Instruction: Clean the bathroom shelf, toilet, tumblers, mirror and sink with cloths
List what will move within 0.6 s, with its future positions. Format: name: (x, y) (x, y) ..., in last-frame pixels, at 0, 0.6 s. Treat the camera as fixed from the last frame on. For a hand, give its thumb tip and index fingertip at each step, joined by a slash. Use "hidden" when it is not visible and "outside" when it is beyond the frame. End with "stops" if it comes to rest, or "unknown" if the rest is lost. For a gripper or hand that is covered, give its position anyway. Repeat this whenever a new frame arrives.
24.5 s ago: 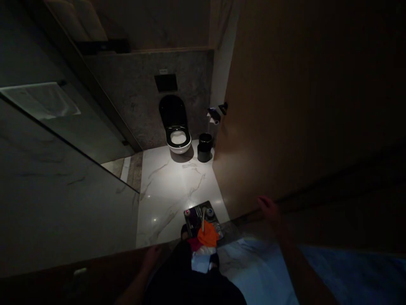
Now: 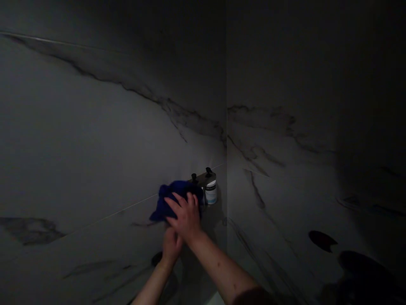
blue cleaning cloth: (174, 198) (219, 264)
left hand: (178, 228)/(178, 221) (177, 238)/(173, 224)
right hand: (168, 222)/(166, 205) (220, 258)/(219, 234)

